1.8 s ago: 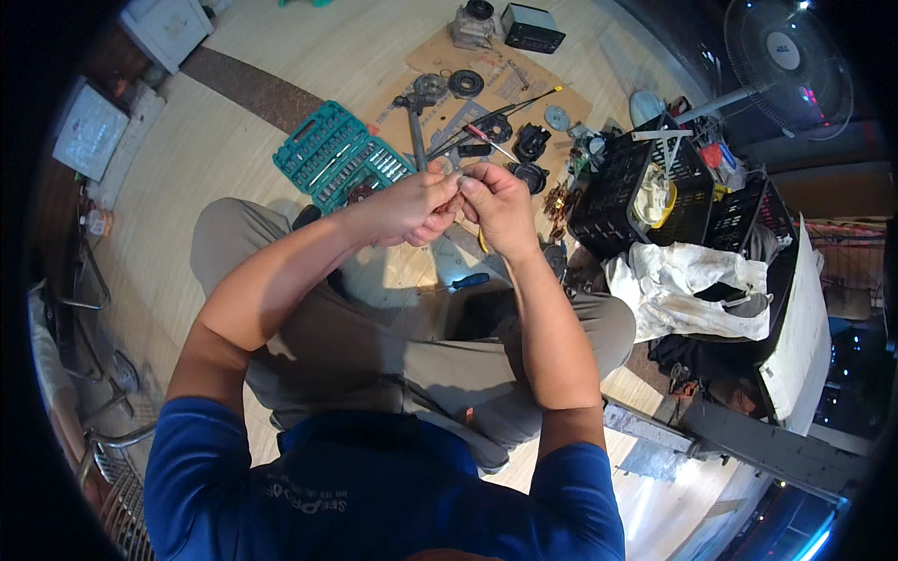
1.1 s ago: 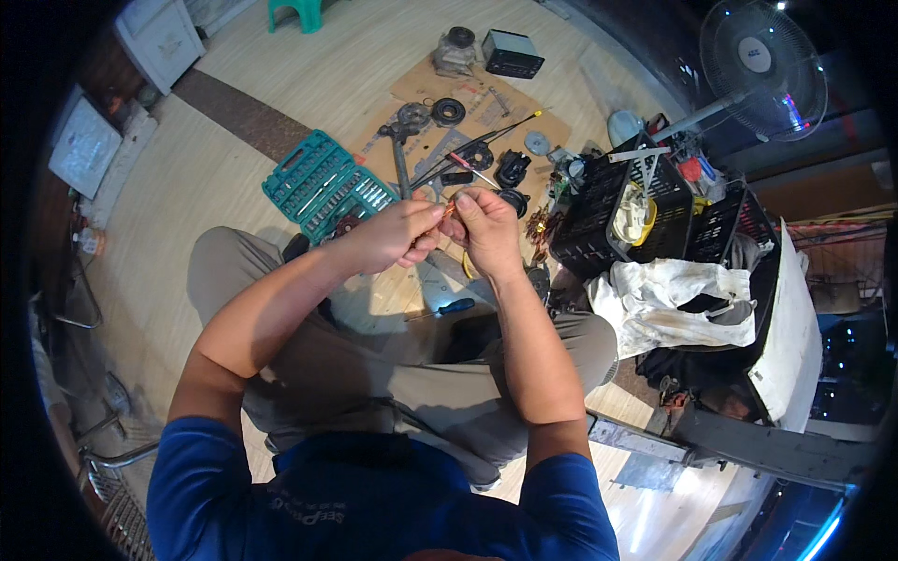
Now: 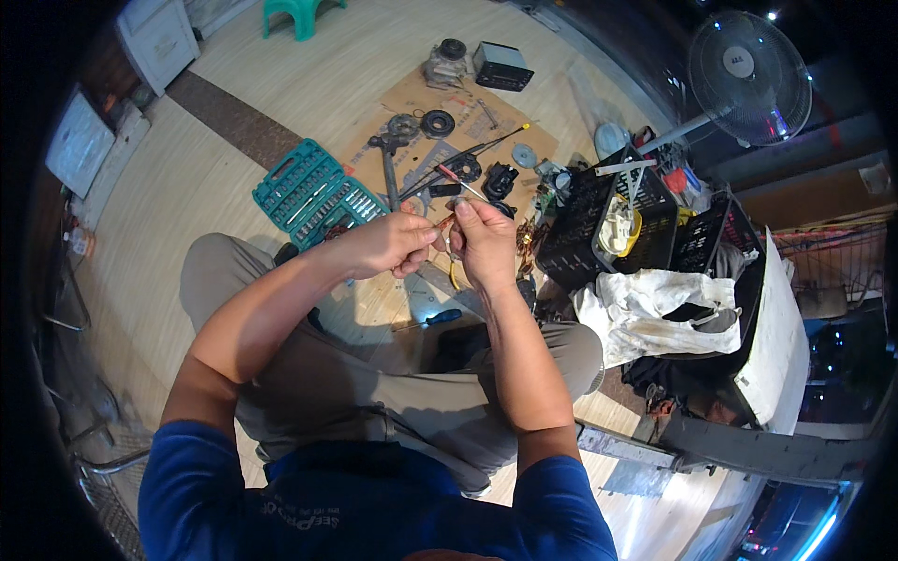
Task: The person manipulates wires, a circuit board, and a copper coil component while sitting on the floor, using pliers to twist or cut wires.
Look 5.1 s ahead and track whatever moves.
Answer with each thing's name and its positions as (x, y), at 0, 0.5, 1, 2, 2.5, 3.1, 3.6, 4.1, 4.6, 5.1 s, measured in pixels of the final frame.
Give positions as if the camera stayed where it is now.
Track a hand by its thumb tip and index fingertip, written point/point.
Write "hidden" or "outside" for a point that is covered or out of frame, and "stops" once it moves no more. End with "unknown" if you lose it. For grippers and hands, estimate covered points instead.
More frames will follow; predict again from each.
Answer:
copper wire bundle: (443, 222) (447, 218) (437, 212) (424, 214) (421, 221) (441, 208) (433, 211) (422, 192) (417, 200) (424, 213)
left hand: (433, 232)/(433, 254) (443, 228)/(431, 234) (430, 224)/(421, 235) (414, 224)/(406, 250) (407, 227)/(421, 251) (437, 223)/(429, 245) (431, 232)/(432, 247) (426, 190)/(423, 197) (407, 180)/(404, 166) (408, 225)/(405, 222)
right hand: (459, 203)/(448, 208) (462, 192)/(451, 200) (450, 194)/(442, 203) (440, 187)/(428, 200) (435, 191)/(423, 205) (448, 185)/(445, 199) (440, 190)/(432, 202) (422, 194)/(406, 193) (435, 192)/(431, 207) (426, 221)/(430, 234)

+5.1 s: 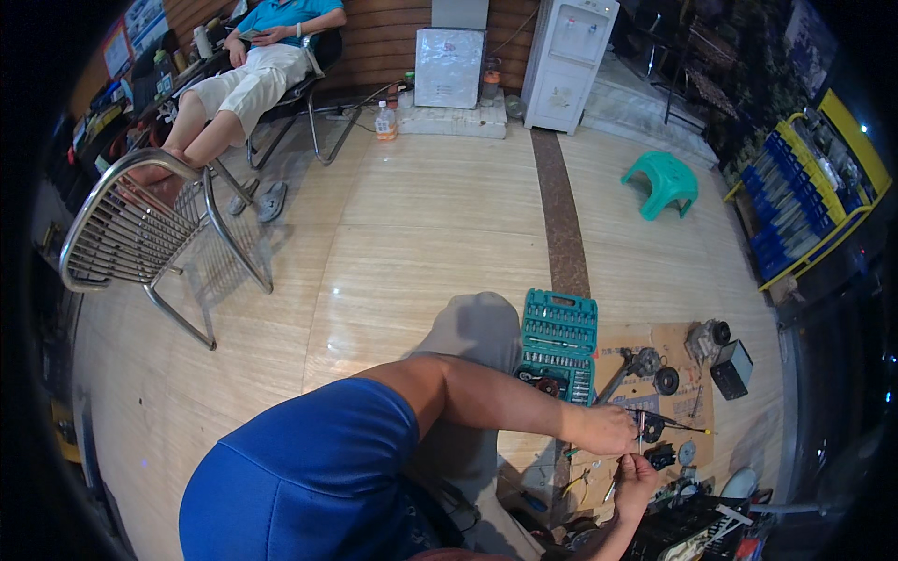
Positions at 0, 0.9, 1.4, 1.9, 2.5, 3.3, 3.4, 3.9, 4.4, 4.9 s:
left hand: (618, 448)/(616, 443) (625, 438)/(628, 434) (624, 452)/(626, 451) (634, 431)/(632, 428) (618, 430)/(620, 431) (631, 433)/(631, 431) (630, 434)/(630, 431) (626, 442)/(619, 455) (622, 446)/(615, 445) (638, 452)/(629, 469)
right hand: (626, 455)/(618, 464) (630, 460)/(637, 453) (642, 462)/(643, 458) (632, 456)/(631, 454) (627, 457)/(629, 452) (624, 444)/(625, 438) (624, 445)/(624, 438) (642, 452)/(639, 448) (643, 445)/(633, 444) (648, 452)/(640, 447)

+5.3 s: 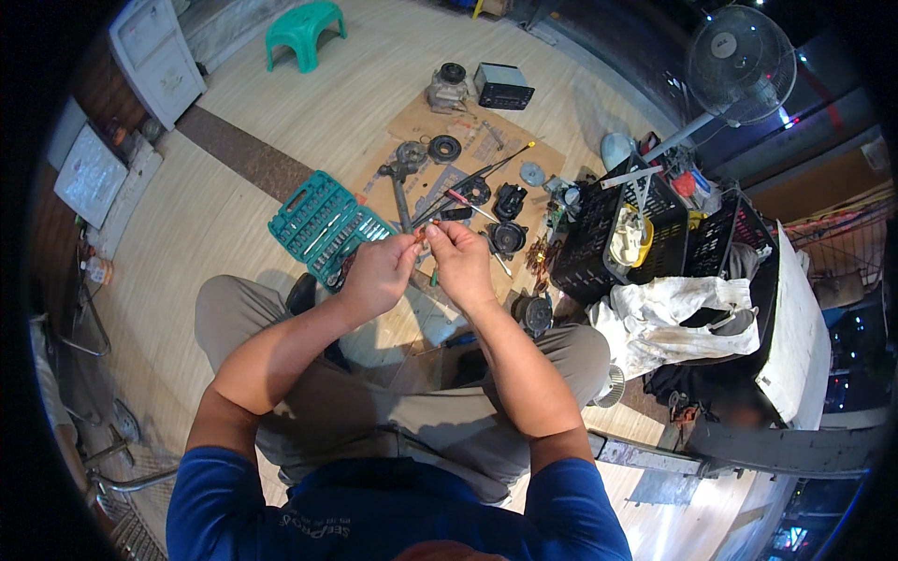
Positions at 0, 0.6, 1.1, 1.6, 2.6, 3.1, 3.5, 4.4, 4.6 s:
copper wire bundle: (421, 236) (421, 234) (429, 228) (420, 217) (424, 232) (425, 229) (426, 234) (383, 237) (385, 237)
left hand: (416, 242)/(416, 249) (418, 245)/(418, 249) (416, 240)/(424, 258) (402, 225)/(407, 241) (414, 251)/(412, 239) (416, 245)/(410, 251) (417, 244)/(419, 256) (377, 222)/(400, 216) (376, 221)/(398, 217)
right hand: (428, 228)/(422, 232) (428, 230)/(424, 238) (436, 232)/(430, 232) (445, 226)/(439, 228) (427, 230)/(420, 236) (430, 230)/(424, 238) (432, 230)/(422, 235) (388, 258)/(386, 255) (386, 258)/(383, 258)

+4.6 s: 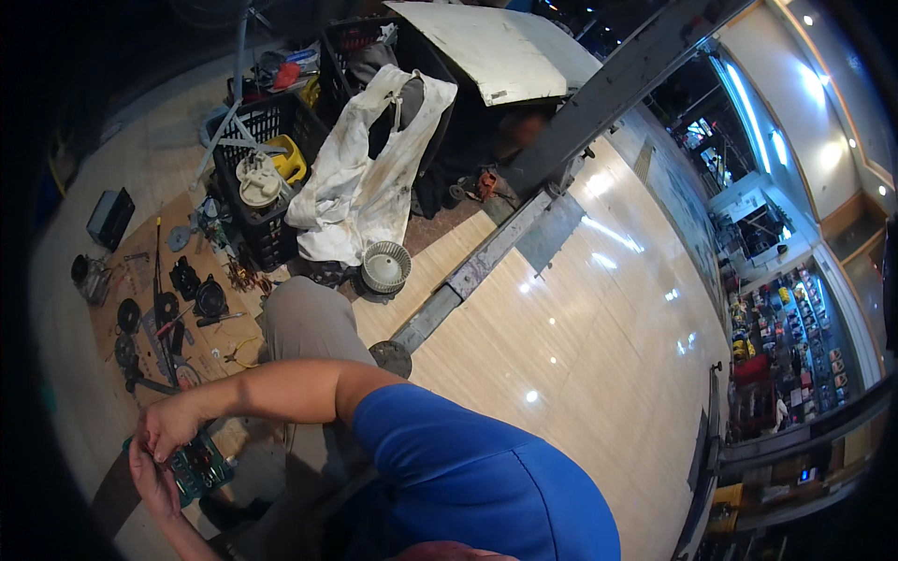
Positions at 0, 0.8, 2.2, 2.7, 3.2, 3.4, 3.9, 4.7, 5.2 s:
copper wire bundle: (149, 449) (158, 438) (153, 433) (154, 434) (151, 430) stops
left hand: (137, 450)/(139, 427) (151, 435)/(154, 418) (143, 427)/(150, 426) (142, 427)/(152, 429) (148, 427)/(157, 427) (151, 426)/(159, 435) (150, 427)/(155, 424) (155, 423)/(159, 430) (151, 421)/(157, 437)
right hand: (161, 459)/(164, 458) (172, 445)/(174, 448) (167, 442)/(170, 435) stops

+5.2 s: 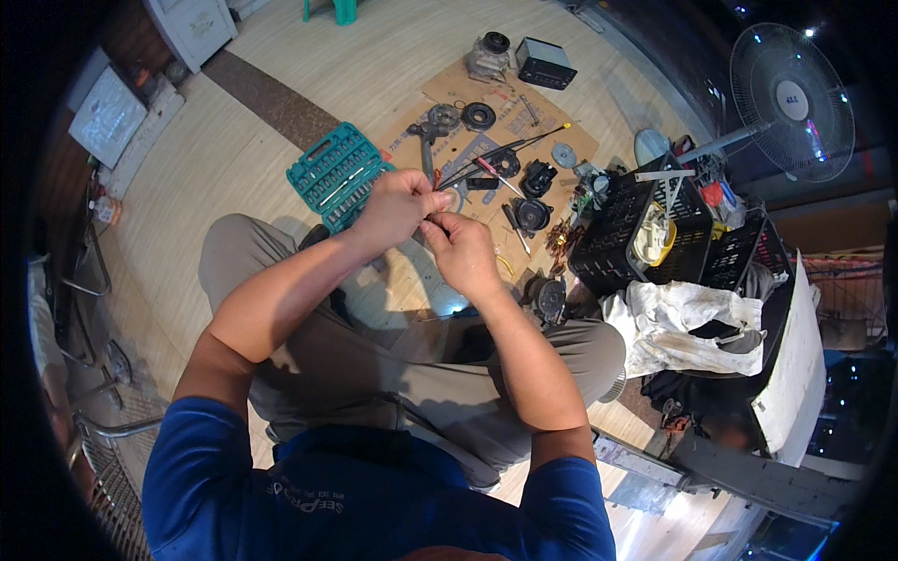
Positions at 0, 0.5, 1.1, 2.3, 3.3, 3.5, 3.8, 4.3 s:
copper wire bundle: (435, 189) (442, 188) (444, 190) (452, 201) (441, 195) (442, 198) (441, 204) (456, 205)
left hand: (447, 198)/(429, 206) (446, 197)/(449, 209) (446, 208)/(428, 207) (442, 197)/(454, 193) (445, 208)/(436, 213) (445, 207)/(430, 212) (449, 209)/(448, 211) (441, 215)/(443, 212)
right hand: (428, 226)/(430, 221) (432, 227)/(434, 223) (433, 223)/(439, 223) (441, 216)/(437, 225) (433, 226)/(438, 227) (440, 227)/(446, 227) (446, 225)/(448, 224) (454, 219)/(454, 214)

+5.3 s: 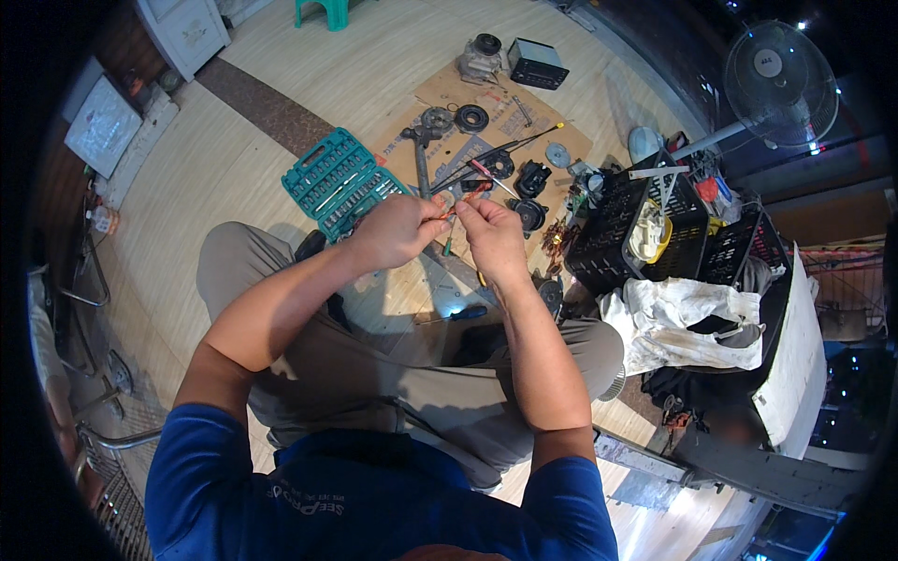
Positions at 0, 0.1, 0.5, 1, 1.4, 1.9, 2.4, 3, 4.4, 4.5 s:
copper wire bundle: (455, 212) (454, 212) (453, 209) (458, 203) (453, 199) (451, 220) (445, 233) (452, 220) (459, 212) (458, 212)
left hand: (448, 227)/(436, 228) (447, 220)/(443, 234) (444, 220)/(438, 215) (449, 217)/(443, 225) (444, 211)/(434, 217) (439, 223)/(422, 241) (435, 239)/(422, 243) (438, 224)/(434, 225) (445, 205)/(440, 213) (444, 205)/(440, 216)
right hand: (460, 203)/(453, 214) (461, 204)/(455, 213) (458, 208)/(453, 216) (459, 207)/(451, 216) (481, 202)/(468, 211) (471, 241)/(469, 207) (457, 234)/(457, 228) (468, 217)/(468, 219) (475, 210)/(470, 214) (475, 210)/(470, 214)

